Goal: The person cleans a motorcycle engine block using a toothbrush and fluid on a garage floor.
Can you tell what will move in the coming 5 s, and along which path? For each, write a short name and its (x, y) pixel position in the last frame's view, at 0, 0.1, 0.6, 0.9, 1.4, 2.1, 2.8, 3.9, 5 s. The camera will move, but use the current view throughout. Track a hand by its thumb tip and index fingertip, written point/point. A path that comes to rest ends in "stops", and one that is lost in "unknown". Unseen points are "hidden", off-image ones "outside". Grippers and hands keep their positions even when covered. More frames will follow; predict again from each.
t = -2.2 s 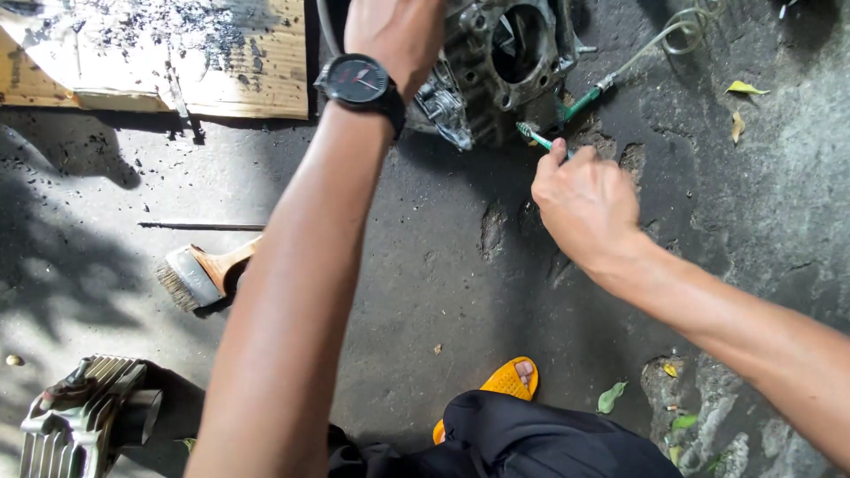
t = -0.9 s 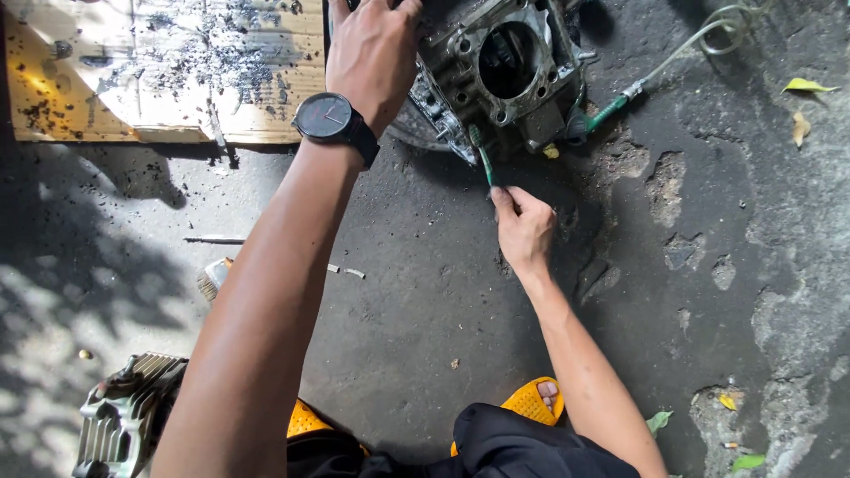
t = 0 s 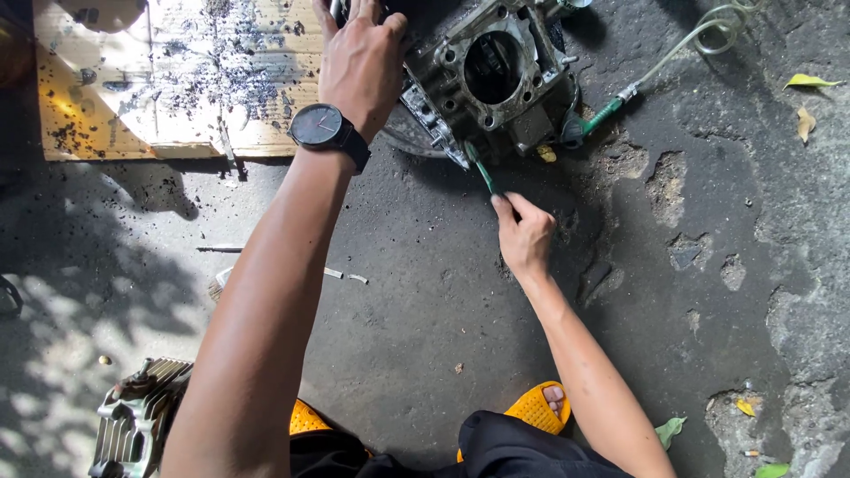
green toothbrush: (485, 175) (500, 187) (481, 161) (480, 165) (475, 180) (467, 173) (478, 146) (461, 150) (436, 114)
grey metal engine block: (471, 60) (473, 56) (464, 49) (462, 48) (463, 43) (465, 36) (462, 47) (465, 50) (476, 35)
left hand: (376, 34)/(402, 22) (374, 34)/(403, 15) (362, 47)/(401, 13) (362, 51)/(399, 20) (364, 49)/(399, 15) (375, 44)/(396, 28) (377, 46)/(396, 29) (383, 47)/(404, 28) (394, 43)/(415, 22)
right hand: (499, 194)/(498, 201) (506, 201)/(505, 214) (495, 187)/(493, 197) (495, 189)/(491, 202) (486, 196)/(484, 219) (469, 199)/(457, 211) (482, 175)/(478, 188) (477, 173)/(480, 187) (436, 131)/(432, 153)

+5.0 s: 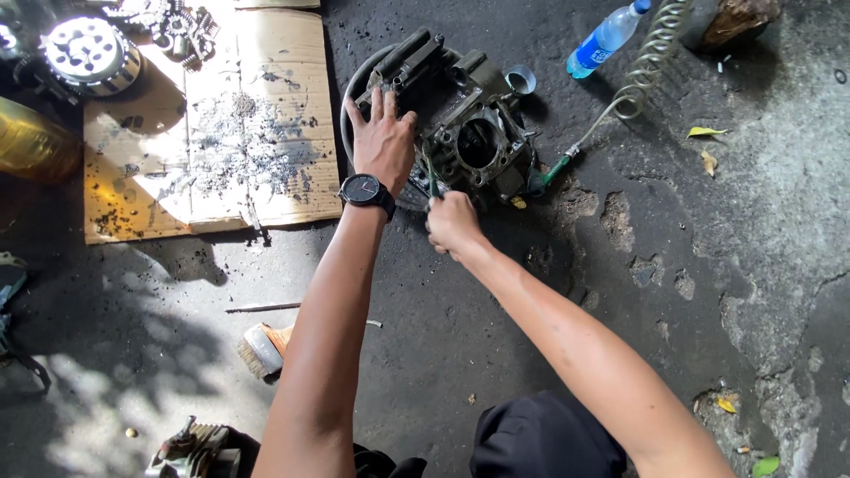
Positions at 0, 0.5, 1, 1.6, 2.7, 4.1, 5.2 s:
green toothbrush: (432, 179) (462, 152) (433, 152) (426, 162) (525, 160) (460, 207) (357, 105)
grey metal engine block: (454, 122) (438, 134) (422, 126) (433, 128) (382, 129) (382, 145) (383, 144)
left hand: (395, 132)/(408, 117) (394, 136)/(410, 127) (433, 147)/(411, 130) (406, 138)/(406, 133) (354, 179)/(310, 173) (399, 193)/(356, 192) (406, 214)/(329, 187)
right hand: (433, 192)/(431, 209) (476, 183)/(482, 173) (437, 188)/(447, 163) (431, 190)/(436, 180) (535, 180)/(532, 177) (467, 222)/(464, 230) (368, 62)/(374, 67)

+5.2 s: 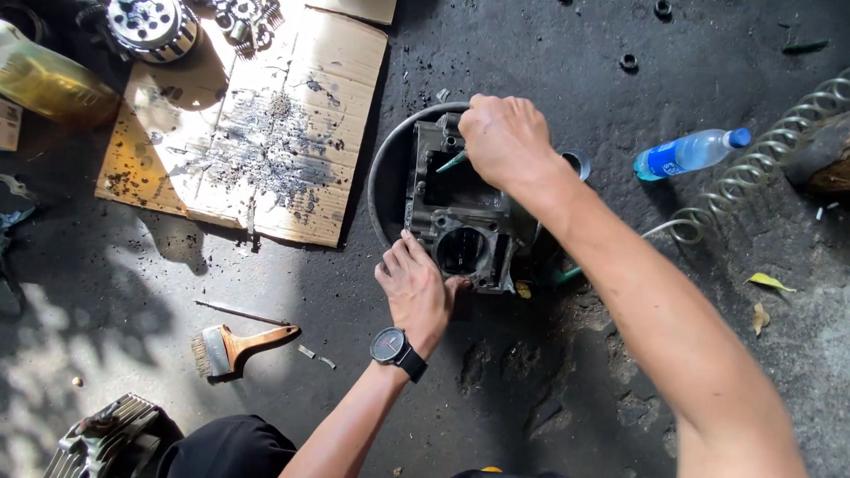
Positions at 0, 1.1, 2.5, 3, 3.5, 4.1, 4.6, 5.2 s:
green toothbrush: (454, 161) (510, 160) (495, 159) (527, 169) (539, 176) (526, 187) (513, 208) (495, 236)
left hand: (462, 280)/(398, 231) (462, 280)/(403, 232) (464, 289)/(406, 237) (464, 290)/(405, 239) (466, 289)/(409, 237) (468, 293)/(413, 240) (468, 300)/(416, 249) (469, 305)/(417, 254)
right hand: (480, 124)/(485, 129) (541, 138)/(546, 139) (533, 138)/(537, 149) (549, 155)/(561, 153) (567, 167)/(579, 170) (557, 189)/(554, 182) (508, 247)/(510, 249) (514, 261)/(517, 268)

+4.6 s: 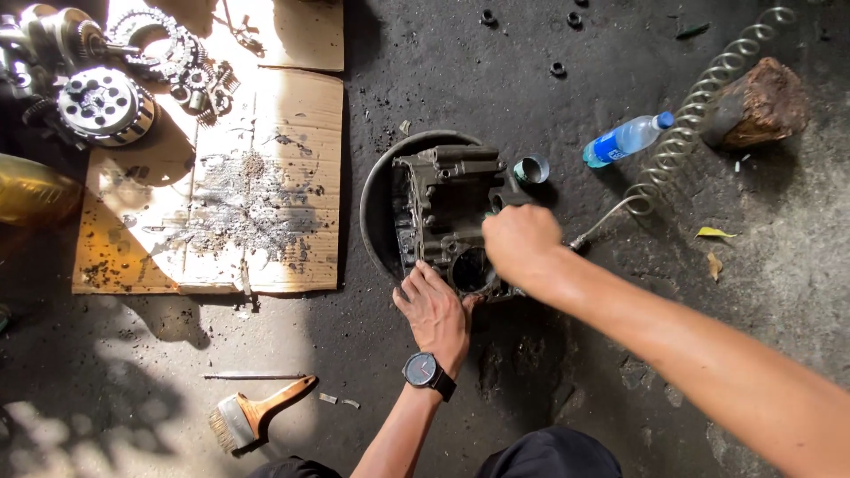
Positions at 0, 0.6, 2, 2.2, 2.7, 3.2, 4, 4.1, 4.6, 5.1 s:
green toothbrush: (496, 206) (488, 234) (459, 199) (458, 196) (457, 187) (439, 202) (472, 217) (472, 211) (475, 206) (487, 146)
left hand: (472, 296)/(416, 261) (474, 301)/(418, 265) (460, 291)/(409, 253) (465, 291)/(411, 253) (467, 290)/(412, 252) (467, 286)/(410, 249) (470, 277)/(411, 241) (472, 281)/(412, 243) (478, 283)/(415, 246) (479, 280)/(417, 247)
right hand: (500, 241)/(502, 242) (510, 252)/(513, 258) (474, 160)/(476, 179) (459, 152)/(464, 175) (479, 183)/(482, 188) (472, 218)/(455, 208) (504, 234)/(498, 223) (499, 233)/(494, 222) (511, 208)/(503, 203) (521, 152)/(512, 148)

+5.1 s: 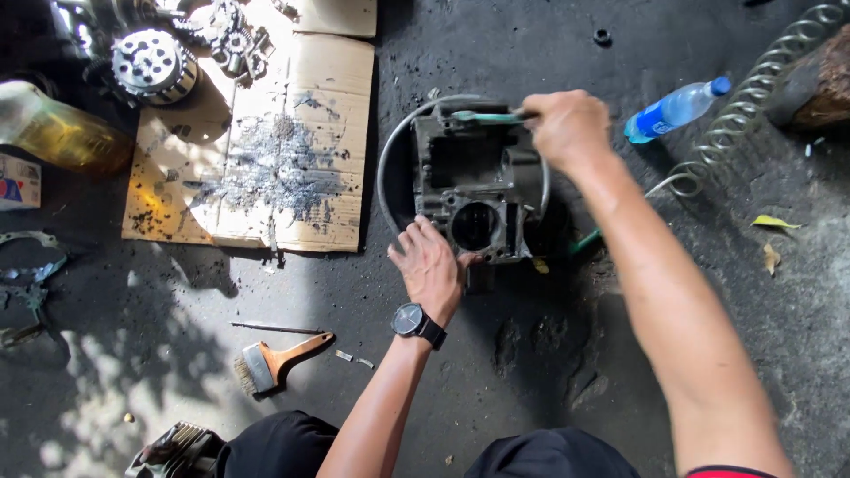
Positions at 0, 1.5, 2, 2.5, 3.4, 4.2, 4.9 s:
green toothbrush: (491, 117) (479, 117) (534, 121) (579, 136) hidden hidden (587, 206)
grey metal engine block: (474, 186) (469, 186) (470, 182) (476, 185) (451, 183) (451, 191) (468, 196)
right hand: (528, 123)/(518, 119) (509, 132)/(502, 120) (549, 141)/(545, 129) (607, 154)/(605, 137) (505, 171)/(511, 172) (497, 178)/(504, 178) (610, 236)/(609, 217)

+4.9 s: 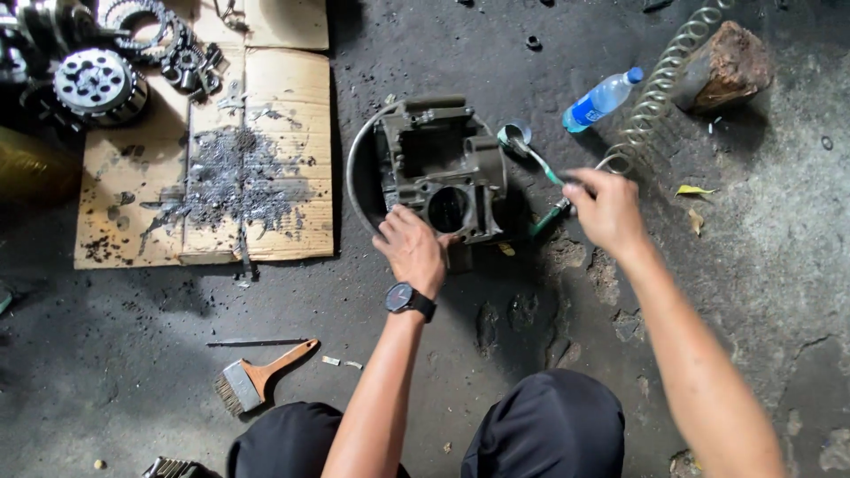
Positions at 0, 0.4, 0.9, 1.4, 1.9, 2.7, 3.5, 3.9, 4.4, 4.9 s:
green toothbrush: (545, 166) (522, 193) (521, 157) (522, 166) (512, 261) (497, 301) (510, 270) (517, 265) (500, 197) hidden
grey metal engine block: (441, 175) (449, 171) (451, 169) (449, 171) (447, 168) (439, 167) (440, 161) (437, 158) (439, 168) (444, 157)
left hand: (450, 236)/(396, 204) (451, 220)/(400, 198) (449, 219)/(401, 188) (453, 223)/(400, 192) (451, 221)/(394, 189) (391, 195)/(384, 203) (440, 231)/(384, 194) (421, 213)/(394, 202) (404, 214)/(397, 217) (411, 197)/(403, 192)
right hand: (568, 188)/(564, 173) (539, 214)/(536, 200) (544, 183)/(537, 170) (542, 186)/(538, 175) (521, 282)/(514, 277) (508, 316)/(500, 321) (515, 289)/(511, 286) (507, 282)/(502, 290) (493, 207)/(492, 212) (497, 186)/(497, 194)

